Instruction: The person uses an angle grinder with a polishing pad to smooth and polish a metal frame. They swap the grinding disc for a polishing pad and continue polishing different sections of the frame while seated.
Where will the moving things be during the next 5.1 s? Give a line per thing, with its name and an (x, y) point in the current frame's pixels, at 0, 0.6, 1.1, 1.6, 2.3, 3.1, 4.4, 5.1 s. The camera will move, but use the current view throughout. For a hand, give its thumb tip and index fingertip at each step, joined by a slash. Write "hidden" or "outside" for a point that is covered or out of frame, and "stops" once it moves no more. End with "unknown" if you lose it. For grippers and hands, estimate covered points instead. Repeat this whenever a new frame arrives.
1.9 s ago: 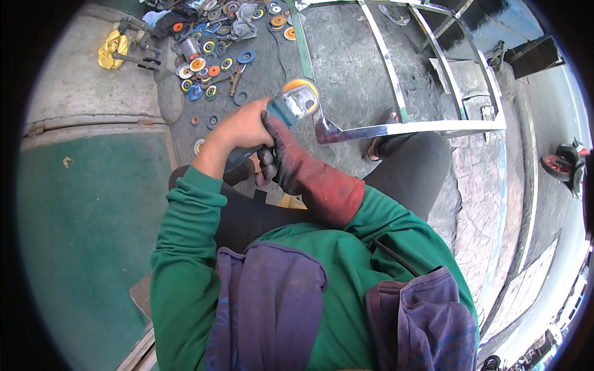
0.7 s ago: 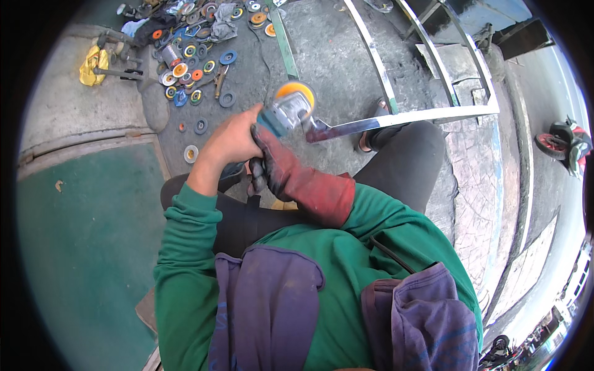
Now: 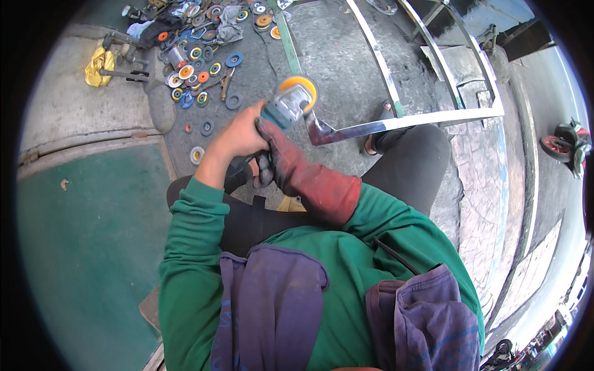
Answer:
teal angle grinder: (270, 120) (269, 131) (270, 108) (270, 107) (269, 99) (271, 92) (269, 98) (273, 101)
dark grinding disc with orange backing: (298, 90) (298, 98) (284, 74) (282, 72) (290, 68) (290, 61) (291, 65) (297, 72)
left hand: (270, 143)/(270, 107) (274, 154)/(269, 122) (274, 129)/(261, 95) (275, 126)/(264, 95) (272, 122)/(266, 87) (272, 112)/(264, 85) (274, 118)/(267, 92) (275, 122)/(272, 95)
right hand: (265, 119)/(256, 153) (264, 132)/(248, 161) (263, 110)/(255, 137) (267, 108)/(254, 132) (265, 93)/(255, 123) (269, 88)/(259, 119) (265, 89)/(256, 121) (268, 96)/(258, 124)

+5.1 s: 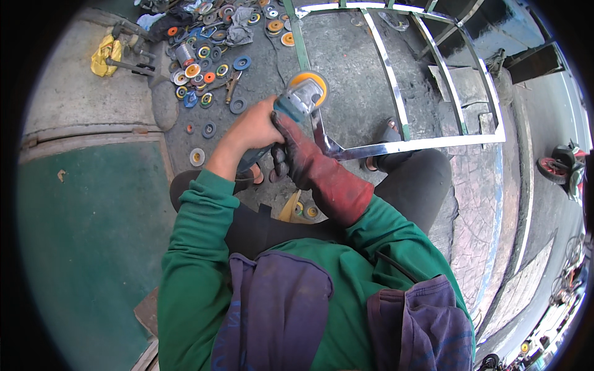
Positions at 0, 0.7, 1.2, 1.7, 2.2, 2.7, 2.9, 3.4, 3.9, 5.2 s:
teal angle grinder: (282, 113) (269, 111) (233, 140) (233, 135) (213, 142) (272, 128) (293, 126) (296, 126) (225, 134) (220, 144)
dark grinding disc with orange backing: (309, 85) (281, 72) (222, 103) (215, 91) (190, 103) (278, 85) (302, 84) (305, 85) (206, 83) (197, 89)
green polishing compound block: hidden hidden hidden hidden (308, 173) (310, 178) (311, 180) (313, 185) hidden (311, 120)
left hand: (282, 134)/(281, 106) (277, 122)/(266, 102) (231, 129)/(241, 126) (226, 126)/(237, 120) (199, 134)/(212, 120) (281, 140)/(261, 117) (299, 140)/(280, 113) (302, 141)/(283, 113) (218, 128)/(220, 111) (187, 136)/(212, 109)
right hand: (279, 108)/(266, 135) (276, 125)/(263, 145) (260, 180)/(256, 177) (276, 170)/(276, 175) (309, 148)/(296, 153) (303, 201)/(298, 181) (303, 200)/(302, 182) (308, 169)/(297, 169) (329, 139)/(333, 110) (335, 103)/(362, 86)

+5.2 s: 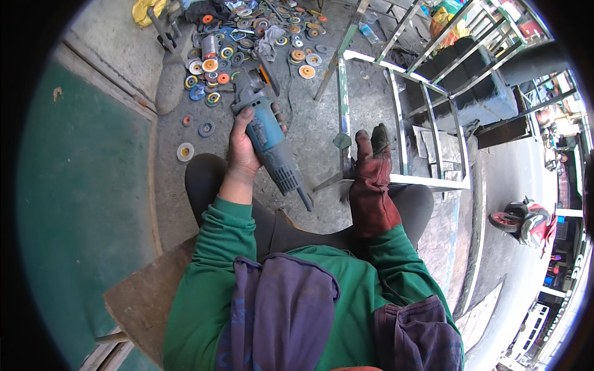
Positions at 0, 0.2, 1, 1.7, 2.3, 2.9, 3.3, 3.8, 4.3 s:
teal angle grinder: (265, 133) (279, 138) (314, 171) (296, 162) (261, 156) (258, 169) (258, 169) (258, 171) (256, 175)
dark grinding disc with orange backing: (268, 74) (281, 87) (295, 98) (310, 111) (238, 114) (225, 141) (226, 143) (225, 145) (218, 151)
small metal lock nut: hidden hidden hidden hidden (238, 113) (225, 140) (223, 144) (222, 146) (195, 146)
left hand: (242, 110)/(265, 100) (251, 104)/(276, 107) (314, 127)/(337, 137) (273, 107)/(303, 112) (182, 112)/(203, 93) (213, 146)/(203, 142) (222, 151)/(214, 146) (219, 150)/(207, 149) (187, 138)/(196, 149)
right hand: (363, 134)/(380, 128) (376, 124)/(387, 116) (335, 106)/(331, 101) (281, 126)/(281, 87) (270, 214)/(274, 182) (272, 214)/(275, 185) (274, 216)/(278, 186) (272, 217)/(279, 188) (270, 220)/(283, 187)

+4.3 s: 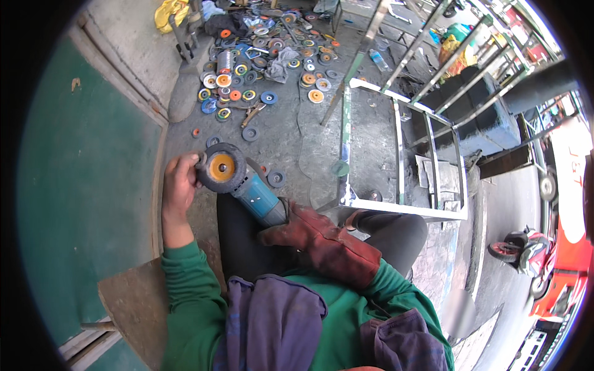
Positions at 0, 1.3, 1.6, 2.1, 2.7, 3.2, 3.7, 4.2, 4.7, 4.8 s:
teal angle grinder: (255, 195) (298, 238) (303, 243) (303, 239) (270, 195) (272, 189) stops
white polishing pad with orange hub: hidden (193, 165) (192, 164) (199, 175) (203, 153) (253, 165) (253, 162) (261, 164) stops
small metal lock nut: (200, 161) hidden hidden hidden hidden hidden (206, 143) (247, 157) stops
left hand: (194, 153)/(201, 164) (200, 172)/(198, 180) (201, 170)/(195, 176) (202, 184)/(197, 182) (190, 163)/(196, 154) (233, 147)/(229, 145) (220, 138)/(212, 134) (247, 157)/(253, 140) (249, 159)/(248, 153) (246, 159)/(247, 152)
right hand: (263, 238)/(281, 208) (280, 227)/(292, 217) (283, 226)/(296, 217) (285, 230)/(295, 219) (281, 234)/(285, 215) (279, 233)/(283, 209) (279, 233)/(282, 207) (280, 229)/(289, 206) (279, 229)/(285, 208) (281, 231)/(286, 210)

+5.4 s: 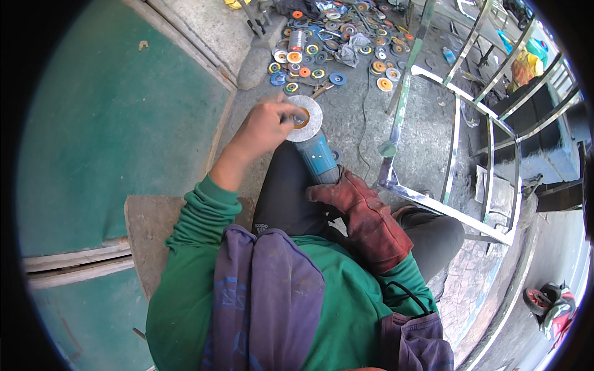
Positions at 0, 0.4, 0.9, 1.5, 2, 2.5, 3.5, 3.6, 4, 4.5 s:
teal angle grinder: (316, 155) (315, 154) (315, 154) (328, 148) (339, 151) (336, 179) (326, 138) (326, 134) (322, 114) (325, 121)
white polishing pad with orange hub: (301, 119) (299, 119) (299, 119) (318, 108) (349, 104) (353, 131) (352, 101) (352, 98) (336, 80) (343, 86)
small metal lock nut: (299, 118) (297, 118) (297, 117) (319, 108) (350, 103) hidden hidden hidden hidden hidden
left hand: (292, 122)/(295, 111) (291, 113)/(298, 106) (292, 119)/(293, 110) (282, 97)/(279, 88) (321, 108)/(355, 123) (326, 125)/(360, 133) (331, 133)/(337, 126) (333, 131)/(338, 122) (329, 101)/(331, 101) (337, 114)/(331, 98)
right hand: (313, 196)/(327, 179) (312, 197)/(325, 177) (309, 196)/(325, 177) (319, 187)/(323, 174) (325, 177)/(325, 179) (321, 142)/(348, 87) (315, 175)/(322, 169) (311, 175)/(316, 172) (338, 153)/(371, 139) (411, 134)/(409, 141)

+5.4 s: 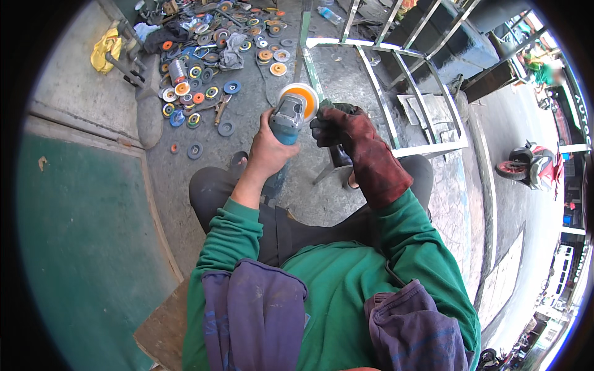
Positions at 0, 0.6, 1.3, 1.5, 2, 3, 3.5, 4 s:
teal angle grinder: (281, 135) (275, 133) (280, 137) (281, 138) (292, 130) (295, 160) (301, 159) (328, 156)
white polishing pad with orange hub: (299, 100) (294, 103) (301, 104) (302, 104) (307, 111) (320, 149) (321, 147) (349, 145)
green polishing compound block: (325, 106) (326, 108) (326, 110) (326, 110) (391, 101) (399, 95) (405, 97) (418, 103)
left hand: (296, 143)/(274, 109) (287, 147)/(268, 112) (294, 149)/(274, 112) (294, 148)/(274, 112) (296, 146)/(285, 106) (296, 175)/(298, 133) (302, 181)/(301, 139) (326, 177)/(327, 136)
right hand: (327, 109)/(321, 113) (320, 116)/(318, 120) (325, 115)/(322, 119) (324, 116)/(321, 119) (393, 104)/(381, 102) (402, 97)/(387, 93) (410, 101)/(396, 97) (420, 107)/(408, 101)

